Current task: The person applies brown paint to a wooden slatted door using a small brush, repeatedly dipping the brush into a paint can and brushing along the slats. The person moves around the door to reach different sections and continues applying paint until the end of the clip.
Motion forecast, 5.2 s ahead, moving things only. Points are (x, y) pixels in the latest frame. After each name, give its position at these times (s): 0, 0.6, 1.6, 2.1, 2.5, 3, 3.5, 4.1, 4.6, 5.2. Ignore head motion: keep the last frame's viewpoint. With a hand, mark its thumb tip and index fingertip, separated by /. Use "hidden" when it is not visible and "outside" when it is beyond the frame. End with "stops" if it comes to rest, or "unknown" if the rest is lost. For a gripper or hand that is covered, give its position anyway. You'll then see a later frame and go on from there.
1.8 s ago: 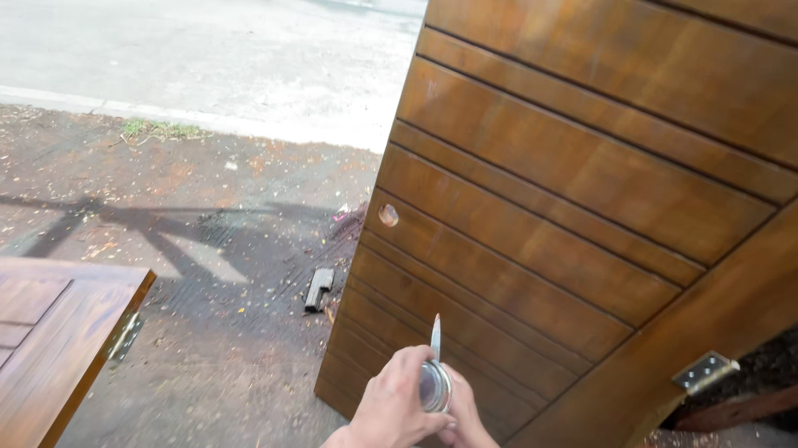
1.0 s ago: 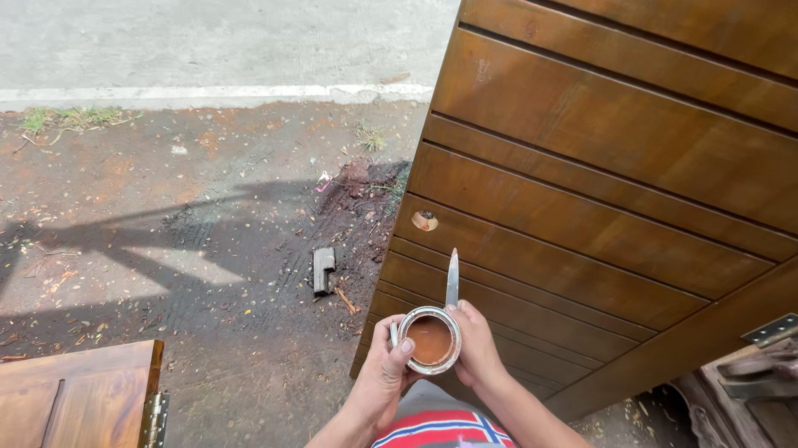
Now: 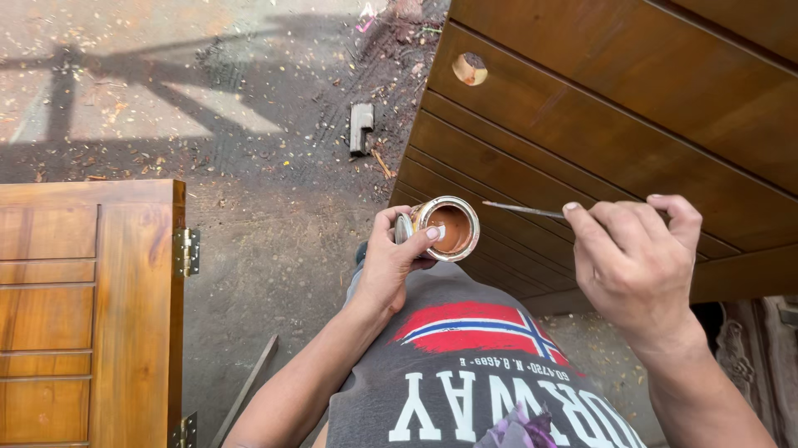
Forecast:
small tin can of brown paint: (444, 229) (436, 171) (488, 80) outside outside outside outside outside outside outside
round metal can lid: (403, 229) (394, 165) (443, 64) outside outside outside outside outside outside outside
small metal knife: (530, 210) (465, 162) (647, 59) hidden hidden hidden hidden hidden hidden hidden
left hand: (432, 233)/(410, 212) (427, 167)/(408, 150) (468, 50)/(463, 56) outside outside outside outside outside outside outside
right hand: (582, 223)/(571, 210) (499, 174)/(495, 156) (668, 83)/(683, 47) unknown

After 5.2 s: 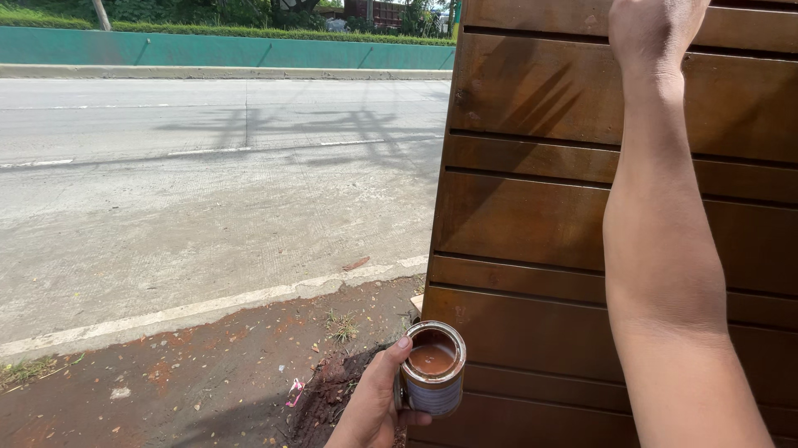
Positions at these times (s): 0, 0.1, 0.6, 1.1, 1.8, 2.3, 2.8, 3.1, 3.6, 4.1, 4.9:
small tin can of brown paint: (433, 367) (432, 364) (420, 367) (411, 370) (405, 369) (401, 368) (389, 366) (396, 378) (393, 425) outside outside
round metal can lid: (398, 391) (397, 388) (386, 391) (377, 394) (371, 393) (366, 393) (356, 393) (360, 402) outside outside outside
small metal knife: (642, 54) (637, 52) (609, 40) hidden hidden (602, 31) (588, 36) (578, 39) (691, 96) outside outside
left hand: (404, 339)/(417, 347) (403, 334)/(417, 345) (390, 337)/(405, 347) (379, 343)/(397, 351) (375, 341)/(392, 350) (371, 340)/(387, 348) (361, 337)/(377, 347) (367, 348)/(388, 355) (360, 396)/(381, 400) outside outside
right hand: outside/(630, 7) (636, 0)/(611, 23) outside/(554, 14) outside/(546, 14) outside/(540, 2) outside outside (604, 63)/(592, 46) (710, 108)/(696, 94) outside outside

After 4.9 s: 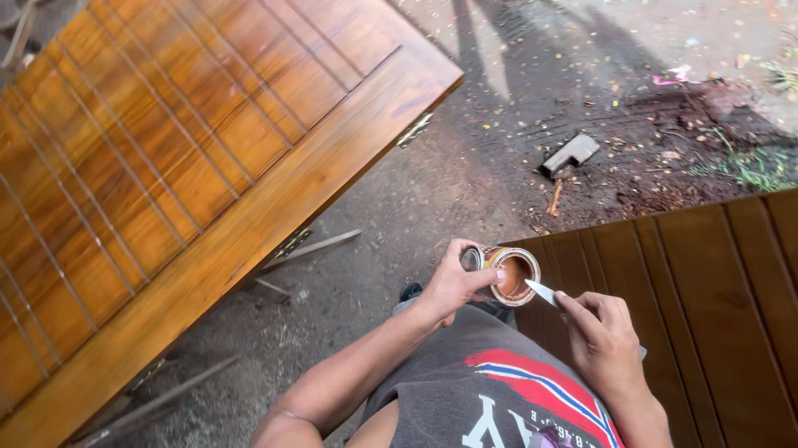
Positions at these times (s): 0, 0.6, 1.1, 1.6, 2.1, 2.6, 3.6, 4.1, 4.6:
small tin can of brown paint: (510, 275) (309, 288) (295, 231) (303, 139) (365, 142) (323, 141) (220, 439) outside outside
round metal can lid: (471, 259) (278, 297) (270, 250) (271, 157) (293, 114) (288, 119) (216, 436) outside outside
small metal knife: (549, 295) (388, 280) (358, 187) (326, 118) (331, 122) (309, 140) (193, 418) outside outside
left hand: (500, 274)/(479, 251) (292, 293)/(287, 284) (278, 241)/(272, 244) (285, 151)/(275, 151) (321, 102)/(279, 100) (325, 118)/(263, 93) (242, 423)/outside outside outside
right hand: (565, 318)/(560, 295) (401, 290)/(399, 279) (377, 189)/(372, 183) (337, 122)/(338, 128) (342, 129)/(342, 132) (333, 163)/(326, 161) (200, 407)/(205, 405) outside outside

